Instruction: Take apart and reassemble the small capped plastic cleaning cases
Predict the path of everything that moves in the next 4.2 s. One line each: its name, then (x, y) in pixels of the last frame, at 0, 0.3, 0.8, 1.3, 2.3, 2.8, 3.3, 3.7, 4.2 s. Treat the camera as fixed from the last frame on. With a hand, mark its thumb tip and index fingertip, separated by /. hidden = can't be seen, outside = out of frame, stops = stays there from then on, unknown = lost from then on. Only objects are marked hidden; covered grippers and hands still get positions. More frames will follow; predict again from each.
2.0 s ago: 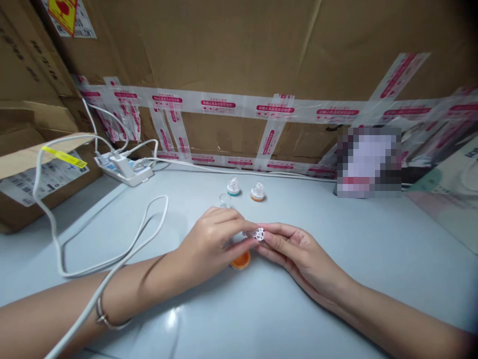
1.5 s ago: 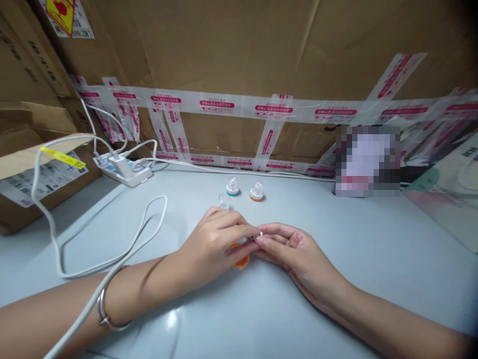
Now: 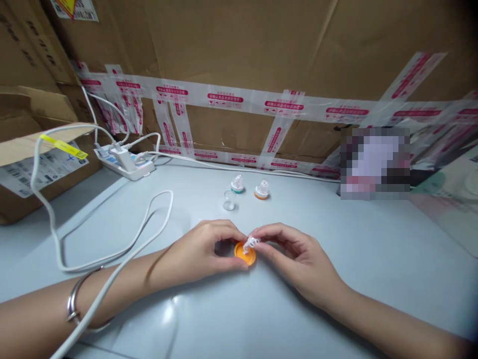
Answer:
clear cup of the orange case: (229, 200) (229, 200) (229, 200) (229, 200) (229, 200) (229, 200) (229, 200) (242, 211) (249, 236)
left hand: (248, 266)/(252, 248) (251, 266)/(249, 229) (251, 267)/(250, 227) (248, 266)/(252, 228) (249, 263)/(253, 228) (250, 264)/(256, 232) (238, 215)/(236, 181) (252, 225)/(256, 198) (259, 257)/(258, 247)
right hand: (255, 246)/(252, 241) (256, 251)/(249, 247) (256, 256)/(247, 257) (257, 256)/(246, 262) (247, 263)/(251, 251) (250, 264)/(249, 250) (255, 263)/(253, 249) (254, 264)/(252, 251) (253, 261)/(249, 248)

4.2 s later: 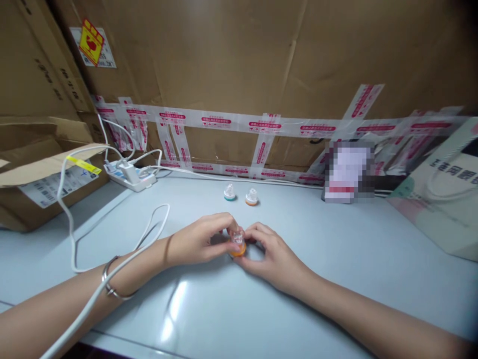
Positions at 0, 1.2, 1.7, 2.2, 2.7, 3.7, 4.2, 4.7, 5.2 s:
orange case cap: (238, 248) (237, 248) (237, 249) (238, 248) (238, 247) (241, 232) (244, 237) stops
white lens basket of the orange case: (238, 239) (238, 240) (237, 239) (238, 239) (239, 237) (237, 222) (243, 224) stops
clear cup of the orange case: (236, 236) (238, 239) (237, 238) (238, 237) (239, 237) (237, 221) (244, 223) stops
left hand: (239, 249)/(239, 242) (237, 248)/(244, 232) (239, 250)/(245, 227) (242, 252)/(237, 227) (244, 250)/(237, 236) (241, 242)/(242, 226) (245, 246)/(247, 236) (248, 248)/(243, 231) (249, 243)/(244, 232)
right hand: (238, 256)/(234, 245) (237, 256)/(233, 246) (236, 255)/(234, 246) (236, 257)/(234, 247) (238, 256)/(233, 248) (243, 243)/(243, 226) (248, 245)/(252, 236) (251, 243)/(258, 235) (251, 240)/(257, 235)

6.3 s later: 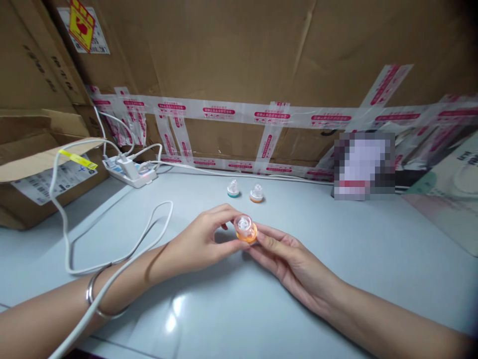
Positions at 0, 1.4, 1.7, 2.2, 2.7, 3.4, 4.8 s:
orange case cap: (247, 234) (248, 242) (248, 240) (246, 244) (246, 247) (243, 242) (250, 239)
clear cup of the orange case: (244, 224) (245, 229) (243, 226) (241, 227) (240, 229) stops
left hand: (248, 242)/(254, 228) (248, 240)/(260, 222) (251, 234)/(255, 220) (248, 231)/(248, 221) (242, 248)/(250, 221) (245, 253)/(253, 227) (247, 249)/(248, 230)
right hand: (254, 232)/(244, 221) (253, 239)/(246, 230) (246, 252)/(247, 232) (243, 252)/(240, 238) (244, 253)/(236, 238) (248, 245)/(242, 228) (244, 250)/(239, 231)

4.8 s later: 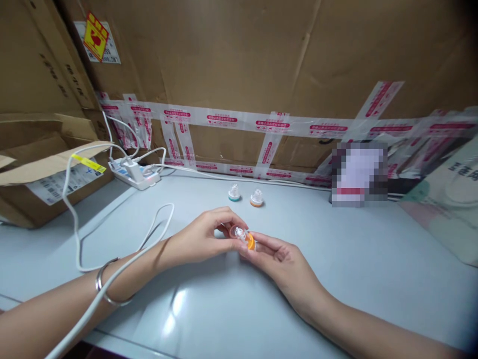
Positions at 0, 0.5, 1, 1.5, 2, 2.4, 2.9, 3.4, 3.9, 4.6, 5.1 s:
orange case cap: (250, 242) (247, 244) (244, 241) (248, 240) (250, 243) (250, 243) (236, 226) (214, 196) stops
white lens basket of the orange case: (240, 234) (241, 232) (243, 232) (242, 229) (245, 232) (245, 233) (233, 217) (214, 189) stops
clear cup of the orange case: (238, 234) (240, 230) (242, 231) (242, 228) (244, 231) (244, 232) (233, 216) (214, 188) stops
teal and white case cap: (234, 196) (234, 196) (234, 196) (234, 196) (234, 196) (234, 196) (234, 196) (234, 196) (234, 196) (234, 190) (246, 241)
clear cup of the teal case: (234, 189) (234, 189) (234, 189) (234, 189) (234, 189) (234, 189) (234, 189) (234, 189) (234, 189) (231, 188) (232, 234)
white lens basket of the teal case: (234, 190) (234, 190) (234, 190) (234, 190) (234, 190) (234, 190) (234, 190) (234, 190) (234, 190) (232, 188) (235, 235)
left hand: (247, 251)/(249, 234) (244, 241)/(248, 220) (249, 250)/(253, 233) (250, 251)/(254, 235) (251, 254)/(254, 238) (251, 253)/(254, 238) (238, 233)/(239, 227) (218, 200)/(217, 192) (216, 194)/(207, 175) (214, 197)/(219, 183) (239, 249)/(245, 226)
right hand: (244, 252)/(240, 234) (245, 252)/(240, 235) (256, 244)/(250, 228) (255, 244)/(247, 234) (256, 243)/(247, 238) (256, 242)/(247, 237) (253, 240)/(245, 239) (257, 240)/(249, 240) (267, 221)/(261, 226) (231, 197)/(234, 191) (240, 251)/(237, 240)

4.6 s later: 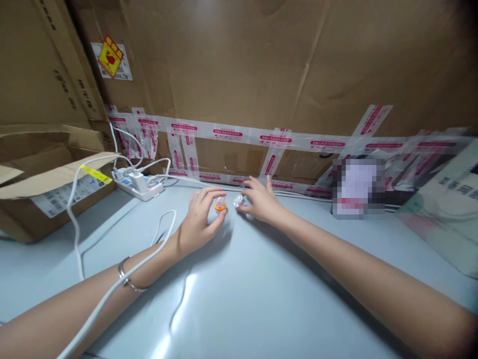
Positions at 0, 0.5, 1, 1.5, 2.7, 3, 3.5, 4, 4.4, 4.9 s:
teal and white case cap: (240, 202) (259, 256) (263, 262) (259, 260) (259, 260) (262, 247) (260, 242) stops
clear cup of the teal case: (238, 200) (245, 249) (248, 253) (231, 222) (240, 224) stops
white lens basket of the teal case: (238, 200) (248, 249) (253, 254) (256, 260) (249, 237) (247, 235) (247, 239) (262, 251) stops
left hand: (223, 210)/(228, 196) (252, 265)/(256, 240) (253, 257)/(245, 250) (239, 231)/(236, 221) (245, 242)/(251, 240) (244, 241)/(251, 230) (249, 245)/(253, 243) (254, 260)/(266, 251) (256, 265)/(265, 258) (255, 267)/(260, 250)
right hand: (237, 209)/(239, 202) (252, 267)/(248, 255) (253, 274)/(245, 266) (256, 273)/(248, 254) (255, 271)/(247, 255) (260, 255)/(254, 239) (259, 250)/(259, 219) (262, 261)/(255, 246) (261, 262)/(252, 253) (261, 263)/(256, 253)

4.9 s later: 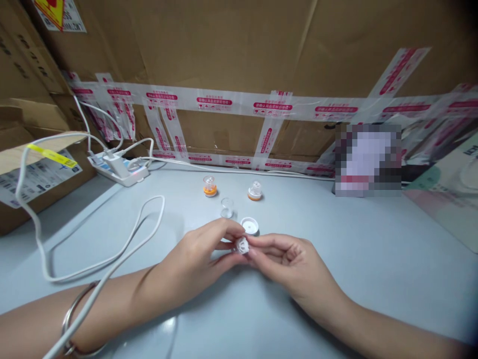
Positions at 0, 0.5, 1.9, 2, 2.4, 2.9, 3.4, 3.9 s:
white lens basket of the teal case: (243, 245) (245, 254) (245, 250) (244, 249) (243, 244) (236, 228) (236, 229) (246, 251)
small white perforated basket lid: hidden hidden hidden hidden (249, 256) (250, 243) (262, 223) (263, 227)
left hand: (241, 256)/(246, 238) (238, 251)/(246, 254) (239, 249)/(249, 250) (239, 250)/(251, 248) (242, 257)/(251, 246) (238, 240)/(244, 232) (238, 234)/(247, 230) (243, 251)/(245, 253)
right hand: (247, 254)/(243, 241) (247, 255)/(242, 245) (244, 246)/(247, 240) (245, 241)/(248, 238) (245, 257)/(251, 248) (251, 242)/(254, 254) (266, 227)/(258, 230) (248, 253)/(241, 251)

